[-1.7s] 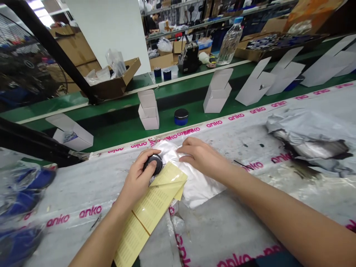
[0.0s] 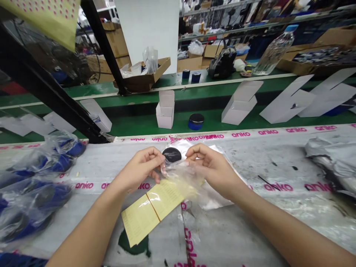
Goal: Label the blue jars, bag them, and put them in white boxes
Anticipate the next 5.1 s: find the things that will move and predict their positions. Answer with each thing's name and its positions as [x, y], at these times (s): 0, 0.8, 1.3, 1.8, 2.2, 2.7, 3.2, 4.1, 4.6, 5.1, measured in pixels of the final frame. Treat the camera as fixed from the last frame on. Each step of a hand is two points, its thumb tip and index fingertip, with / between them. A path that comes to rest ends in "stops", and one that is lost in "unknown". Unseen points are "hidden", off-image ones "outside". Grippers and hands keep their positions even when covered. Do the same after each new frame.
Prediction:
blue jar with black lid: [172, 156] [168, 158] [166, 160] [152, 151] [148, 146] [138, 120] [142, 113] [123, 120] stops
blue jar with black lid: [196, 122] [196, 122] [196, 122] [196, 122] [196, 122] hidden hidden [166, 135] [169, 156] [170, 158]
clear plastic bag: [181, 178] [168, 158] [165, 159] [151, 150] [147, 146] [137, 120] [141, 112] [121, 119] stops
left hand: [168, 155]/[161, 162] [159, 161]/[160, 150] [173, 171]/[166, 138] [157, 150]/[144, 132] [142, 144]/[145, 139] [119, 133]/[119, 129] [146, 141]/[144, 135] [160, 152]/[153, 136] [175, 167]/[170, 142] [167, 182]/[162, 179]
right hand: [184, 164]/[187, 158] [179, 161]/[174, 148] [175, 166]/[167, 149] [158, 144]/[156, 143] [154, 134]/[149, 127] [138, 129]/[134, 118] [142, 119]/[144, 115] [164, 142]/[162, 120] [173, 165]/[163, 145] [179, 187]/[175, 180]

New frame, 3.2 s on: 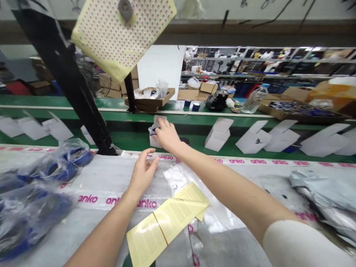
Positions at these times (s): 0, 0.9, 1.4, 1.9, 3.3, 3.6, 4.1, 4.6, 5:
blue jar with black lid: [155, 131] [147, 137] stops
blue jar with black lid: hidden [177, 154] [179, 174] [180, 177] [180, 177] [180, 177] [182, 179] [185, 180] [186, 180]
clear plastic bag: [154, 131] [146, 136] stops
left hand: [159, 157]/[156, 152] [171, 169]/[164, 153] [184, 186]/[180, 161] [178, 200]/[172, 197] [179, 211]/[184, 208] [178, 190]/[171, 175] [186, 188]/[186, 169] [187, 188]/[187, 169] [190, 188]/[187, 168]
right hand: [154, 137]/[155, 133] [176, 160]/[175, 141] [184, 183]/[177, 163] [188, 208]/[184, 200] [188, 197]/[188, 199] [191, 181]/[188, 162] [192, 188]/[195, 191] [193, 185]/[192, 190] [193, 184]/[192, 188]

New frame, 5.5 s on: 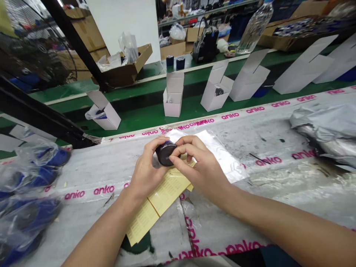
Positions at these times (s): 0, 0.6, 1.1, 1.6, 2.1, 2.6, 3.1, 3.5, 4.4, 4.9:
blue jar with black lid: [166, 154] [168, 155] [156, 150] [153, 147] [153, 147] [153, 147] [153, 147] [153, 147] [152, 145] [144, 148]
clear plastic bag: hidden hidden [196, 150] [189, 151] [180, 168] [177, 164] [168, 190] [158, 168] [151, 144] [141, 149]
left hand: [173, 161]/[165, 141] [173, 162]/[168, 142] [165, 159]/[153, 130] [184, 166]/[178, 141] [174, 160]/[175, 153] [172, 160]/[171, 163] [160, 167]/[153, 172] [149, 153]/[143, 160] [147, 152]/[147, 134] [138, 137]/[146, 138]
right hand: [175, 156]/[173, 161] [176, 155]/[181, 154] [200, 147]/[198, 147] [198, 150]/[198, 161] [185, 168]/[192, 174] [182, 164]/[193, 164] [175, 181]/[180, 179] [162, 151]/[168, 151] [166, 143]/[157, 137] [146, 148]/[144, 139]

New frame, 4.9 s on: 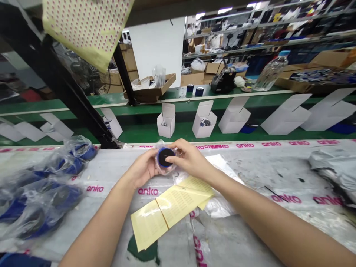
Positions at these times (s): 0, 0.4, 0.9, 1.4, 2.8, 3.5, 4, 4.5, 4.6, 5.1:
blue jar with black lid: [165, 158] [164, 157] [154, 110] [154, 124] [144, 126] stops
blue jar in plastic bag: [62, 197] [62, 197] [62, 197] [62, 197] [111, 149] [182, 121] [181, 125] [179, 129] stops
clear plastic bag: [165, 158] [164, 157] [151, 110] [151, 123] [141, 126] stops
left hand: [160, 148]/[167, 150] [160, 151]/[160, 151] [148, 143]/[146, 140] [166, 156]/[169, 155] [165, 157]/[167, 161] [170, 162]/[171, 162] [181, 197]/[181, 182] [183, 199]/[185, 189] [184, 199]/[184, 192] [187, 197]/[186, 193]
right hand: [167, 159]/[166, 150] [166, 154]/[165, 144] [154, 120]/[151, 108] [153, 127]/[154, 125] [111, 158]/[105, 144] [179, 127]/[178, 119] [182, 134]/[176, 120] [188, 195]/[184, 189] [188, 193]/[183, 190] [188, 192]/[185, 185]

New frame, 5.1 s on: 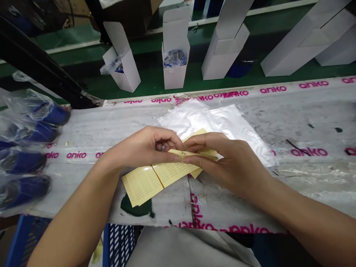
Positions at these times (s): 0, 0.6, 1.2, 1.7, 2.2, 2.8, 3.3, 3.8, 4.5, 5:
blue jar with black lid: [240, 67] [240, 67] [240, 67] [240, 67] [240, 67] [240, 67] [240, 67] [240, 67] [205, 83] [183, 130]
left hand: [184, 159]/[183, 155] [184, 156]/[185, 156] [183, 154]/[185, 161] [182, 153]/[180, 163] [179, 154]/[181, 163] [180, 161]/[181, 164] [179, 162]/[180, 164] [180, 163]/[179, 160] [169, 124]/[169, 105] [192, 149]/[176, 88]
right hand: [186, 154]/[182, 146] [187, 153]/[185, 155] [188, 152]/[187, 158] [190, 154]/[187, 161] [188, 155]/[186, 159] [186, 155]/[186, 161] [186, 153]/[188, 160] [225, 102]/[226, 91] [200, 92]/[204, 43] [192, 142]/[176, 93]

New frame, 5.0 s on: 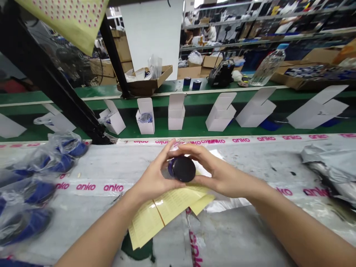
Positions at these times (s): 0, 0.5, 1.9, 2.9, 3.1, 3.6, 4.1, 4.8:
blue jar with black lid: [181, 168] [178, 165] [178, 167] [179, 167] [179, 167] [179, 167] [181, 166] [177, 159]
left hand: [189, 185]/[176, 139] [182, 174]/[176, 147] [187, 179]/[180, 157] [187, 179]/[179, 157] [187, 179]/[179, 158] [188, 179]/[179, 157] [184, 176]/[181, 158] [178, 166]/[173, 142]
right hand: [188, 178]/[177, 147] [181, 174]/[171, 152] [184, 169]/[185, 173] [186, 169]/[186, 174] [185, 169]/[185, 173] [186, 169]/[185, 173] [184, 168]/[193, 168] [208, 161]/[213, 165]

